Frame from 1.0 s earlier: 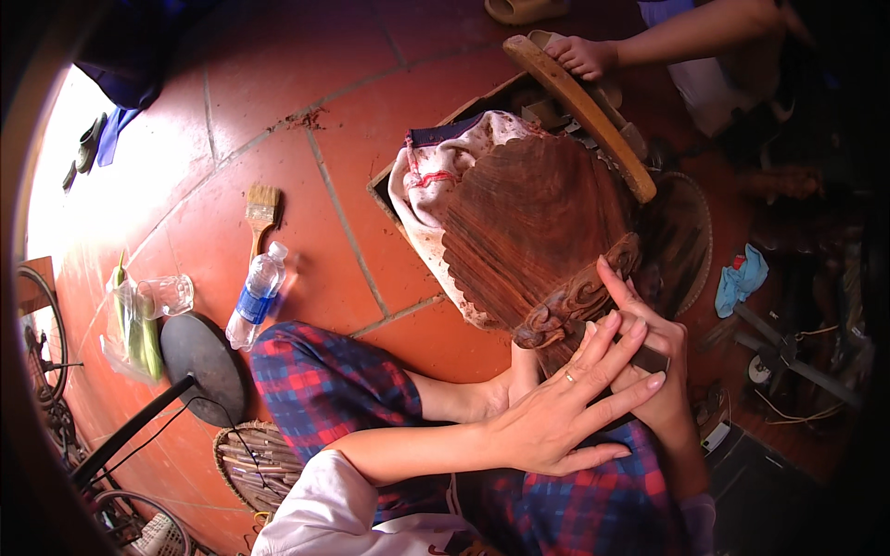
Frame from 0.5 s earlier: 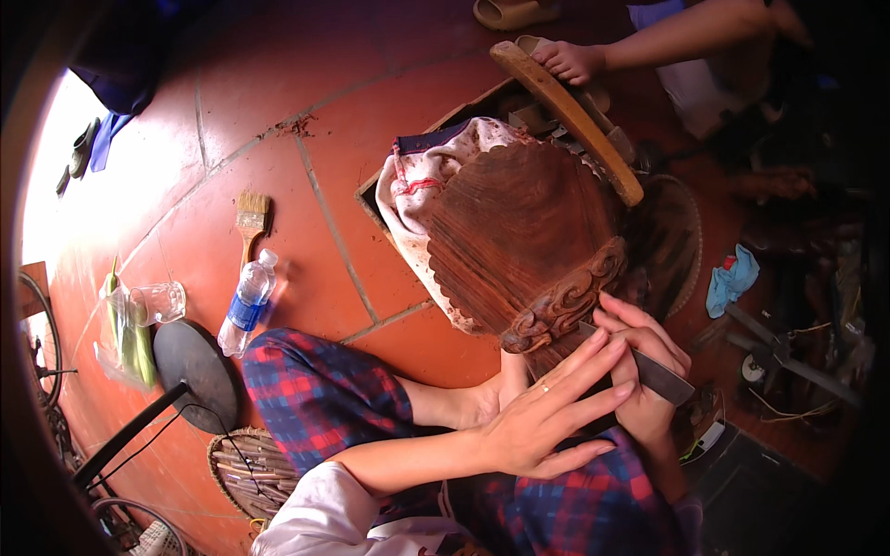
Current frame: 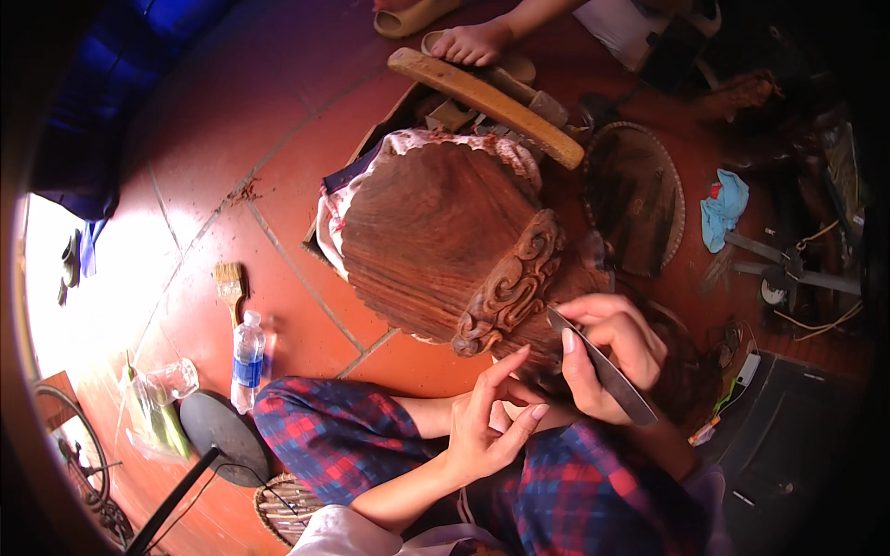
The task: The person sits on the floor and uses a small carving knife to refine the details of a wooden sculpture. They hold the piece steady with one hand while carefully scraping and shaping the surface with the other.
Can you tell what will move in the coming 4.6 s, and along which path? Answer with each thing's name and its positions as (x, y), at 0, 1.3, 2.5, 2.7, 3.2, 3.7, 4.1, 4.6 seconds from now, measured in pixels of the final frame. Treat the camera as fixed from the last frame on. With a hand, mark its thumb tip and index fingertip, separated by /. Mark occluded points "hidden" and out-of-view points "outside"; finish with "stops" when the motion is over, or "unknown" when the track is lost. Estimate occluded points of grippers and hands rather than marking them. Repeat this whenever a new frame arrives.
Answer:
flat steel carving knife: (605, 368) (568, 332) (576, 322) (573, 326) (556, 362) (638, 345) (618, 361) (691, 268)
left hand: (542, 404)/(521, 345) (545, 404)/(520, 326) (543, 396)/(527, 319) (541, 396)/(530, 324) (540, 419)/(533, 426) (523, 407)/(525, 421) (557, 390)/(566, 382) (519, 387)/(516, 387)
right hand: (561, 336)/(577, 342) (531, 318)/(532, 317) (539, 303)/(543, 306) (540, 307)/(543, 311) (578, 382)/(596, 296) (650, 350)/(592, 321) (582, 357)/(581, 345) (681, 267)/(672, 257)

